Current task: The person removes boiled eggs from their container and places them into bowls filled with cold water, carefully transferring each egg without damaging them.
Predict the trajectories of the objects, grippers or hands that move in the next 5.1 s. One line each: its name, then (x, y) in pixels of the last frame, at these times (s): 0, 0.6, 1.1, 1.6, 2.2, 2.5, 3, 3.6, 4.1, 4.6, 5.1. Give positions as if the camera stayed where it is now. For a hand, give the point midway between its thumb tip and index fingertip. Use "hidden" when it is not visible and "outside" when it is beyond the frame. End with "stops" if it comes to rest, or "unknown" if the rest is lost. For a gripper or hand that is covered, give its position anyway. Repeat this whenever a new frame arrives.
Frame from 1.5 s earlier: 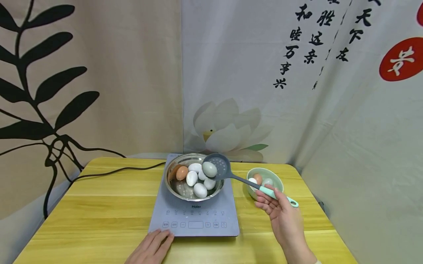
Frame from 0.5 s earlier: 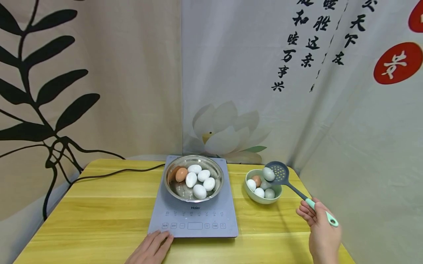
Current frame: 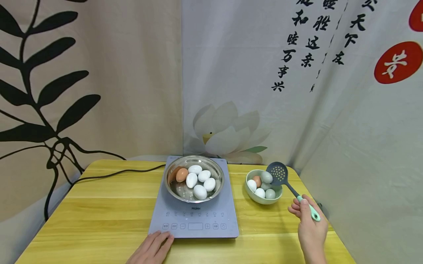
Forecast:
gray slotted spoon with mint handle: (293, 191) (289, 189) (290, 189) (289, 185) (271, 181) (258, 179) (239, 187) (224, 196) (225, 193) (223, 197) (220, 196)
white egg: (200, 192) (200, 192) (200, 192) (200, 192) (200, 192) (200, 192) (200, 192) (200, 192) (200, 192) (197, 195) (191, 194)
right hand: (299, 196) (295, 195) (297, 195) (297, 193) (285, 190) (272, 190) (253, 197) (233, 208) (230, 208) (230, 208) (233, 205)

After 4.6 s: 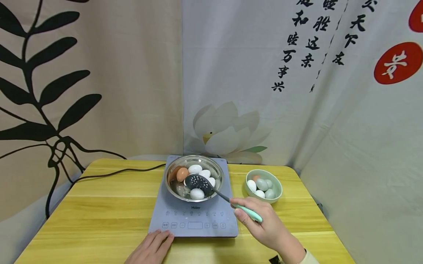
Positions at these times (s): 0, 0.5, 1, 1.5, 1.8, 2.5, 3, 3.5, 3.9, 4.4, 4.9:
gray slotted spoon with mint handle: (222, 196) (220, 195) (224, 188) (267, 177) (291, 184) (294, 186) (293, 192) (291, 191) (253, 179) (228, 173) (216, 182)
white egg: (197, 194) (191, 193) (187, 186) (231, 167) (257, 171) (268, 176) (273, 183) stops
right hand: (229, 207) (233, 204) (242, 184) (284, 179) (305, 186) (300, 193) (292, 203) (288, 208) (270, 185) (234, 183) (220, 195)

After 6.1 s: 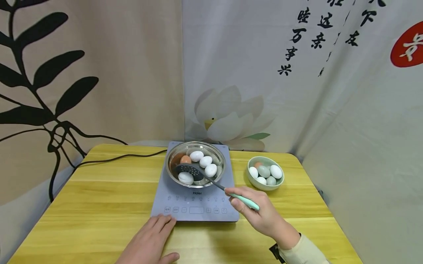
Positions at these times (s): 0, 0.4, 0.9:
right hand: (226, 197) (234, 184) unknown

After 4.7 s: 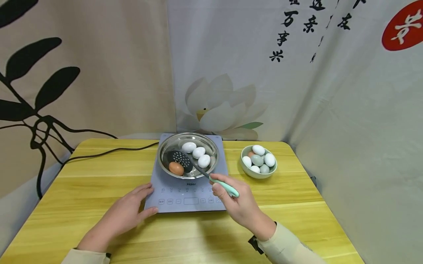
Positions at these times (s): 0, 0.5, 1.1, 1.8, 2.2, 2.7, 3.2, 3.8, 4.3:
gray slotted spoon with mint handle: (203, 172) (212, 168) (215, 169) (220, 164) (263, 156) (305, 167) (297, 175) (297, 170) (249, 148)
brown egg: (176, 168) (175, 167) (176, 168) (177, 160) (221, 144) (269, 154) (260, 164) (264, 168) (264, 168)
right hand: (209, 182) (224, 169) (228, 166) (239, 161) (284, 156) (319, 169) (305, 181) (304, 178) (259, 160)

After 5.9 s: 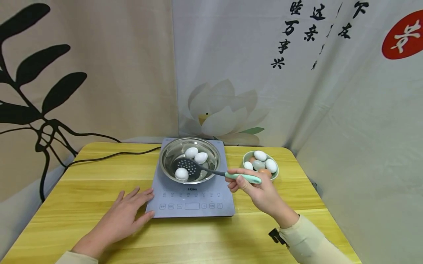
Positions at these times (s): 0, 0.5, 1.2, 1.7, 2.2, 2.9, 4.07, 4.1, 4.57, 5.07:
gray slotted spoon with mint handle: (217, 172) (218, 169) (233, 160) (290, 155) (286, 159) (282, 159) (285, 157) (285, 157) (282, 149) (237, 146)
white egg: (182, 175) (186, 175) (199, 161) (256, 149) (257, 153) (250, 159) (251, 156) stops
right hand: (228, 175) (234, 164) (254, 155) (305, 155) (300, 161) (292, 163) (295, 162) (296, 162) (300, 153) (248, 155)

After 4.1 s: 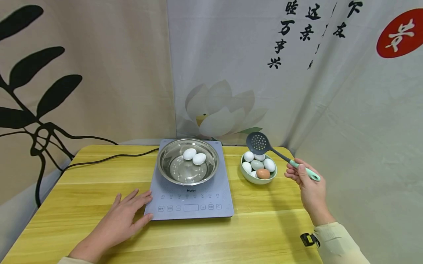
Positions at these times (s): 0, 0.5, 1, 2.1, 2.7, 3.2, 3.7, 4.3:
gray slotted spoon with mint handle: (282, 157) (279, 149) (235, 146) (222, 173) (217, 179) (210, 170) (216, 166) (274, 155)
white egg: (199, 158) (199, 158) (199, 158) (200, 168) (187, 178) (172, 171) (175, 163) (235, 145)
right hand: (293, 161) (297, 153) (246, 156) (227, 186) (227, 189) (224, 169) (234, 161) (291, 155)

